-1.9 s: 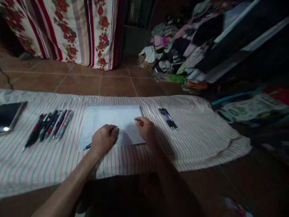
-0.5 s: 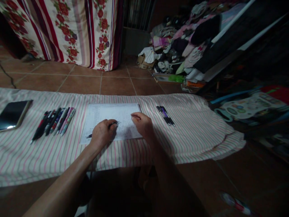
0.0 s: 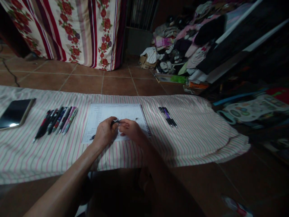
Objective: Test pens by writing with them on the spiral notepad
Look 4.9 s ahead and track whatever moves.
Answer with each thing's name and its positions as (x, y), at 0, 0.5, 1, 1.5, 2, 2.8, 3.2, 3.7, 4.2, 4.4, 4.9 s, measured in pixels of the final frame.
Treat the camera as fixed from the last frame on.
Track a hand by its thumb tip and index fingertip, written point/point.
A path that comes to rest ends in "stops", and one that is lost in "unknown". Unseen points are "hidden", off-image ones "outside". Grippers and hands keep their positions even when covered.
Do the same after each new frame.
black and clear pen barrel: (105, 129) (109, 126) (110, 126) (111, 126) (111, 125) (110, 125) (105, 124) (105, 122) stops
black pen grip sleeve: (116, 122) (118, 120) (118, 120) (120, 119) (124, 115) (128, 112) (131, 112) (123, 115) (134, 111) (136, 111) (133, 114)
thin pen ink refill: hidden hidden hidden hidden (117, 121) (117, 120) (111, 120) stops
left hand: (116, 123)/(117, 119) (117, 123)/(120, 118) (118, 123)/(121, 118) (115, 124)/(117, 124) (113, 124)/(115, 125) (109, 125)/(111, 126) (104, 125)/(106, 125) (105, 123)/(107, 123) stops
right hand: (118, 128)/(117, 124) (118, 121)/(117, 121) (120, 119)/(119, 122) (122, 116)/(121, 119) (126, 114)/(125, 115) (130, 111)/(129, 111) (131, 110)/(135, 108) (123, 116)/(124, 115) (136, 113)/(135, 112) (137, 113)/(136, 113) (136, 114)/(134, 114)

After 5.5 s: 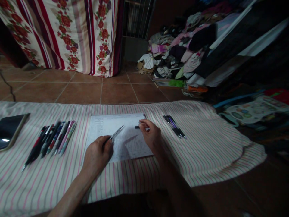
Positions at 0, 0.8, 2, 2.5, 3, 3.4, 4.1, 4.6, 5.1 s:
black and clear pen barrel: (110, 139) (112, 140) (112, 140) (114, 139) (115, 141) (116, 141) (108, 138) (102, 135) (106, 137)
thin pen ink refill: (116, 133) (118, 135) (118, 136) (120, 135) (123, 134) (130, 130) (138, 123) (120, 127) (115, 134)
left hand: (110, 140)/(111, 140) (113, 141)/(115, 140) (114, 141)/(115, 139) (116, 141)/(117, 140) (117, 142)/(118, 140) (117, 142)/(119, 141) (109, 140)/(110, 139) (104, 135)/(104, 133) (108, 136)/(110, 134)
right hand: (141, 124)/(139, 121) (124, 128)/(123, 131) (123, 128)/(122, 131) (125, 128)/(123, 131) (129, 126)/(127, 129) (136, 123)/(134, 126) (146, 119)/(143, 120) (124, 127)/(122, 126) (118, 130)/(118, 132)

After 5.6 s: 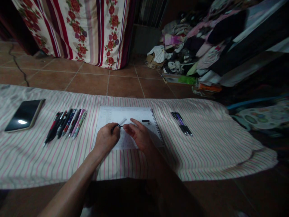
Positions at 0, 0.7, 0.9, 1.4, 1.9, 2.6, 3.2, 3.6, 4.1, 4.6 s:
black and clear pen barrel: (115, 127) (116, 126) (118, 126) (123, 129) (127, 126) (128, 126) (130, 128) (130, 128) (127, 127) (116, 121)
left hand: (117, 127)/(119, 127) (117, 127)/(117, 126) (120, 127)/(120, 125) (127, 130)/(127, 125) (125, 129)/(127, 126) (127, 130)/(128, 128) (129, 132)/(131, 130) (129, 132)/(131, 131) (127, 132)/(128, 131) (117, 121)/(113, 119)
right hand: (129, 123)/(130, 120) (139, 119)/(138, 117) (137, 120)/(134, 120) (134, 120)/(133, 124) (142, 116)/(138, 117) (144, 115)/(139, 117) (143, 116)/(139, 118) (142, 115)/(139, 118) (139, 115)/(136, 118) (132, 117)/(129, 120)

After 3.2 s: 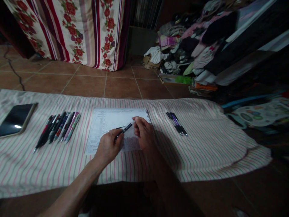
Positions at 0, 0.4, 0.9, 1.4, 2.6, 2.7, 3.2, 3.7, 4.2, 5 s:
black and clear pen barrel: (124, 130) (123, 130) (120, 129) (109, 124) (103, 124) (104, 124) (115, 125) (123, 130) (123, 130) (119, 127)
left hand: (123, 134)/(125, 132) (122, 134)/(125, 133) (120, 134)/(122, 133) (109, 123)/(106, 121) (106, 122)/(107, 123) (106, 121)/(107, 122) (110, 124)/(114, 124) (126, 129)/(126, 134) (127, 129)/(128, 134) (121, 128)/(123, 134)
right hand: (136, 117)/(133, 120) (135, 117)/(132, 120) (132, 117)/(130, 120) (125, 119)/(123, 122) (117, 121)/(116, 123) (118, 121)/(117, 122) (130, 116)/(128, 117) (132, 116)/(130, 117) (128, 117)/(126, 119) (123, 119)/(120, 121)

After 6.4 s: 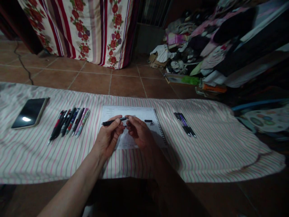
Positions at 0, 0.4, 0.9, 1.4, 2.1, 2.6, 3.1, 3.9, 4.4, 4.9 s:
black and clear pen barrel: (117, 121) (103, 115) (100, 116) (101, 116) (105, 117) (107, 118) (110, 120) stops
thin pen ink refill: hidden (125, 126) (124, 126) (125, 124) (131, 122) (139, 115) (143, 113) stops
left hand: (120, 120)/(120, 117) (101, 113)/(103, 113) (98, 115)/(99, 116) (100, 115)/(100, 117) (103, 116)/(103, 118) (106, 118)/(107, 119) (110, 119)/(110, 121) (112, 119)/(111, 120) stops
right hand: (129, 117)/(126, 118) (130, 123)/(129, 121) (129, 127)/(126, 125) (129, 126)/(128, 126) (133, 122)/(130, 122) (140, 118)/(139, 113) (150, 111)/(145, 112) (149, 111)/(144, 113) stops

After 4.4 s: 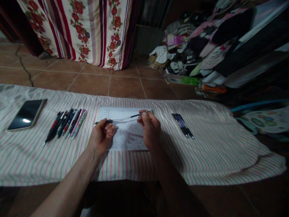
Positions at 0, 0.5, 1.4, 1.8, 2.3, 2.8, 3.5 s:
black and clear pen barrel: (108, 121) (108, 121) (112, 120) (114, 121) (115, 121) (118, 121) (122, 127)
thin pen ink refill: (138, 115) (137, 115) (128, 117) (125, 118) (122, 119) (125, 119) (127, 121)
left hand: (108, 120)/(107, 121) (108, 121)/(107, 121) (111, 121)/(111, 121) (113, 121)/(114, 121) (114, 121)/(115, 120) (115, 122)/(119, 122) (127, 129)/(124, 118)
right hand: (144, 112)/(140, 114) (143, 112)/(138, 114) (132, 116)/(128, 122) (128, 117)/(123, 118) (127, 118)/(124, 114) (128, 117)/(125, 117) (129, 118)/(128, 123)

